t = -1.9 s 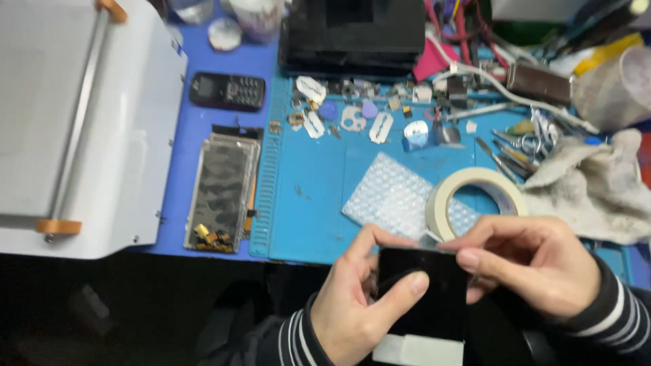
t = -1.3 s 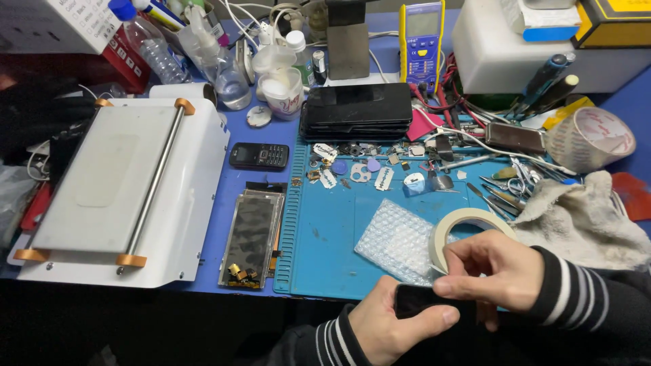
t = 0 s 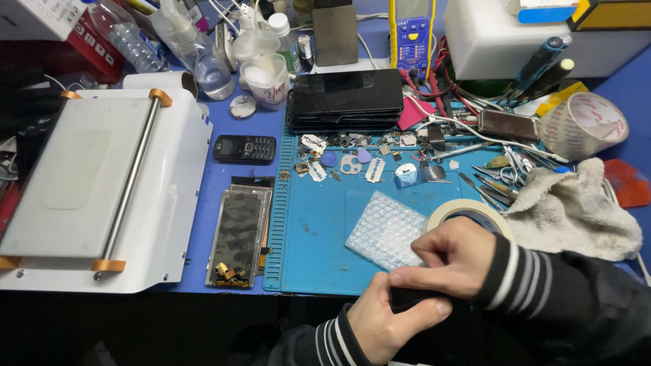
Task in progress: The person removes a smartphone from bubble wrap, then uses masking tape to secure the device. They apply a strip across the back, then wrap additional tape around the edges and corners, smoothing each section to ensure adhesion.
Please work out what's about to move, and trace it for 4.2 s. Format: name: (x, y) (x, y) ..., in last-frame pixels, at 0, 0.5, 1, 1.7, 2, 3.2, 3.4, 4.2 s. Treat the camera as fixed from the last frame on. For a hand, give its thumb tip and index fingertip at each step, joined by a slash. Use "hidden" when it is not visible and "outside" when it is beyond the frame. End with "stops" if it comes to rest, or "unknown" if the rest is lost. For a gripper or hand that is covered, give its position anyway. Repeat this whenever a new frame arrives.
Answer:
dark gray smartphone with masking tape band: (429, 338) (436, 335) (431, 336) (426, 335) (435, 339) (426, 345) (427, 351) (433, 359)
left hand: (440, 307)/(441, 307) (447, 312)/(442, 317) (442, 312)/(428, 323) (434, 305)/(422, 322) (448, 309)/(454, 303) (436, 302)/(437, 308) (433, 298)/(431, 307) (444, 312)/(442, 319)
right hand: (407, 277)/(454, 278) (437, 283)/(463, 284) (464, 288)/(457, 289) (449, 286)/(444, 284) (382, 278)/(445, 270) (491, 261)/(464, 258) (481, 283)/(452, 250) (411, 290)/(441, 291)

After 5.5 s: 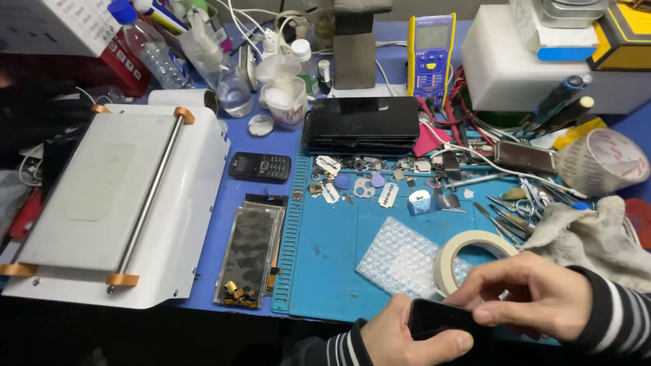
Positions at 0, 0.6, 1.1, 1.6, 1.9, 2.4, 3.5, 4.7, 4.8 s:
dark gray smartphone with masking tape band: (448, 338) (457, 350) (459, 352) (466, 365) (466, 364) outside outside outside outside
left hand: (458, 342)/(447, 347) (460, 349)/(447, 358) (466, 351)/(453, 350) (478, 352)/(492, 313) (472, 353)/(460, 359) (464, 352)/(465, 350) (466, 353)/(470, 334) (436, 357)/(460, 329) (440, 357)/(451, 345)
right hand: (473, 315)/(457, 308) (482, 318)/(464, 315) (460, 313)/(474, 312) (408, 296)/(456, 307) (440, 301)/(440, 305) (466, 315)/(455, 310) (439, 307)/(463, 323) (483, 332)/(469, 325) (482, 342)/(470, 333)

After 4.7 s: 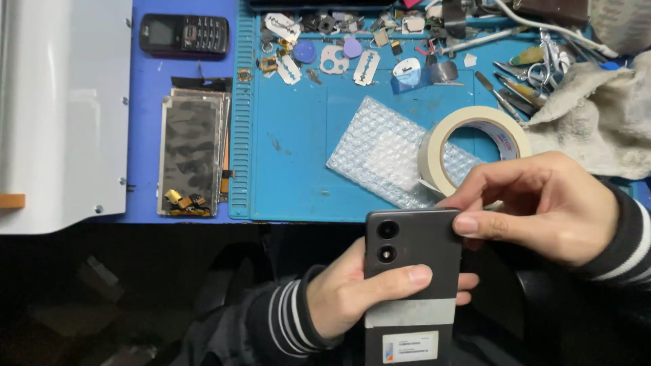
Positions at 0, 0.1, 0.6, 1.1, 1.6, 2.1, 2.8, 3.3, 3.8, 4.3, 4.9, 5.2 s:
dark gray smartphone with masking tape band: (410, 302) (410, 304) (415, 313) (415, 316) (427, 285) (439, 279) (436, 282) (443, 279) (438, 275) (423, 271) (418, 276) (433, 281)
left hand: (413, 265)/(443, 228) (418, 264)/(431, 247) (433, 259)/(434, 266) (432, 266)/(423, 273) (438, 262)/(446, 249) (451, 260)/(464, 236) (454, 261)/(471, 219) (458, 262)/(451, 256) (449, 257)/(440, 262) (436, 253)/(431, 257) (429, 254)/(430, 256) (446, 259)/(449, 253)
right hand: (467, 228)/(452, 221) (465, 238)/(451, 229) (450, 234)/(458, 239) (470, 238)/(460, 242) (405, 225)/(459, 219) (378, 222)/(450, 209) (374, 214)/(450, 210) (412, 220)/(458, 214) (445, 222)/(450, 222) (450, 220)/(448, 223) (425, 216)/(448, 220) (412, 219)/(455, 218)

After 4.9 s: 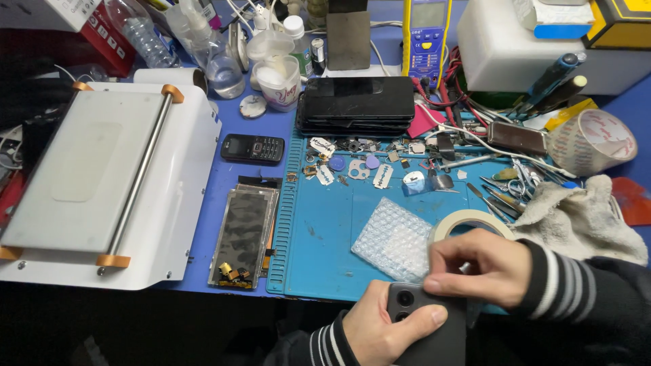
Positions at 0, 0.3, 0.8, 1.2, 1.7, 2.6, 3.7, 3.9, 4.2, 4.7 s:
dark gray smartphone with masking tape band: (427, 340) (441, 345) (435, 341) (444, 347) (448, 348) (442, 347) (431, 351) (424, 346) (445, 348) (449, 346)
left hand: (435, 315)/(436, 319) (449, 319)/(452, 316) (444, 318)/(439, 317) (455, 322)/(463, 298) (454, 326)/(452, 318) (449, 321)/(455, 306) (438, 313)/(441, 297) (433, 311)/(430, 322) (456, 314)/(461, 294) (457, 315)/(457, 311)
right hand: (429, 286)/(449, 290) (419, 289)/(455, 289) (430, 288)/(468, 287) (401, 283)/(457, 285) (410, 288)/(453, 287) (410, 283)/(459, 286) (399, 280)/(450, 277) (438, 281)/(444, 286) (392, 277)/(452, 276) (409, 278)/(454, 281)

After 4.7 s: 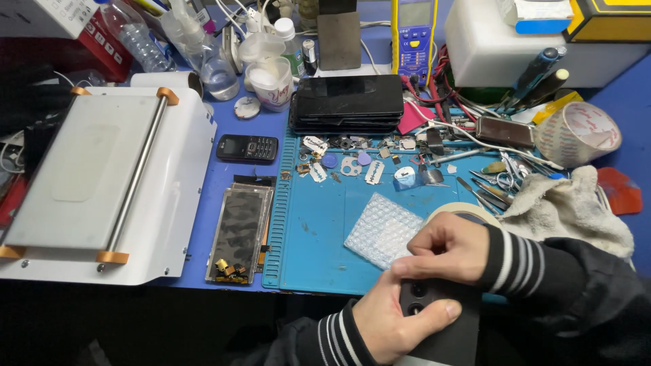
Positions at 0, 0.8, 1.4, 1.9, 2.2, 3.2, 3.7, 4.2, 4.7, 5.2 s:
dark gray smartphone with masking tape band: (439, 340) (429, 334) (427, 335) (429, 336) (432, 337) (428, 335) stops
left hand: (446, 308)/(447, 305) (435, 308)/(436, 304) (435, 309)/(432, 314) (434, 311)/(433, 309) (440, 311)/(443, 299) (435, 308)/(430, 318) (429, 308)/(428, 318) (431, 312)/(429, 321) (431, 313)/(432, 318) (426, 317)/(421, 326)
right hand: (401, 274)/(444, 275) (411, 273)/(443, 278) (426, 279)/(440, 284) (409, 275)/(440, 280) (391, 276)/(435, 278) (428, 276)/(429, 282) (418, 273)/(428, 279) (437, 278)/(432, 283) (448, 289)/(427, 286) (446, 289)/(437, 290)

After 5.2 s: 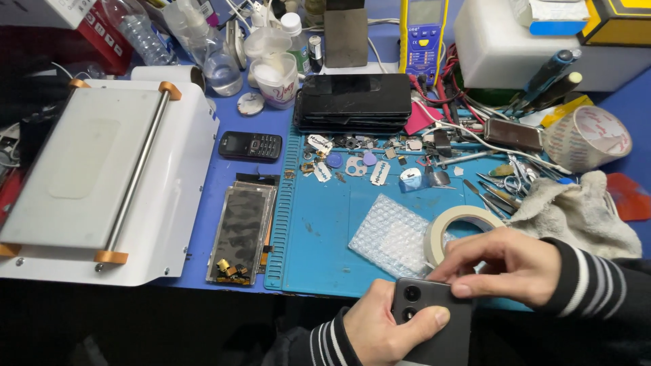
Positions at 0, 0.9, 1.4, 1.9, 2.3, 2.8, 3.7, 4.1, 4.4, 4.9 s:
dark gray smartphone with masking tape band: (432, 339) (428, 337) (428, 338) (421, 337) (429, 341) (415, 340) (409, 341) (411, 345) (404, 358) (413, 362)
left hand: (435, 318)/(430, 327) (436, 315)/(442, 317) (434, 314)/(440, 317) (428, 314)/(434, 317) (437, 320)/(439, 326) (423, 317)/(426, 323) (413, 318)/(417, 325) (414, 316)/(420, 323) (404, 304)/(412, 310) (416, 308)/(422, 320)
right hand: (455, 290)/(445, 291) (475, 308)/(464, 290) (476, 305)/(447, 271) (460, 297)/(438, 288) (470, 296)/(454, 283) (447, 324)/(439, 281) (445, 297)/(432, 288) (440, 299)/(427, 284) (432, 319)/(418, 271) (444, 321)/(433, 282)

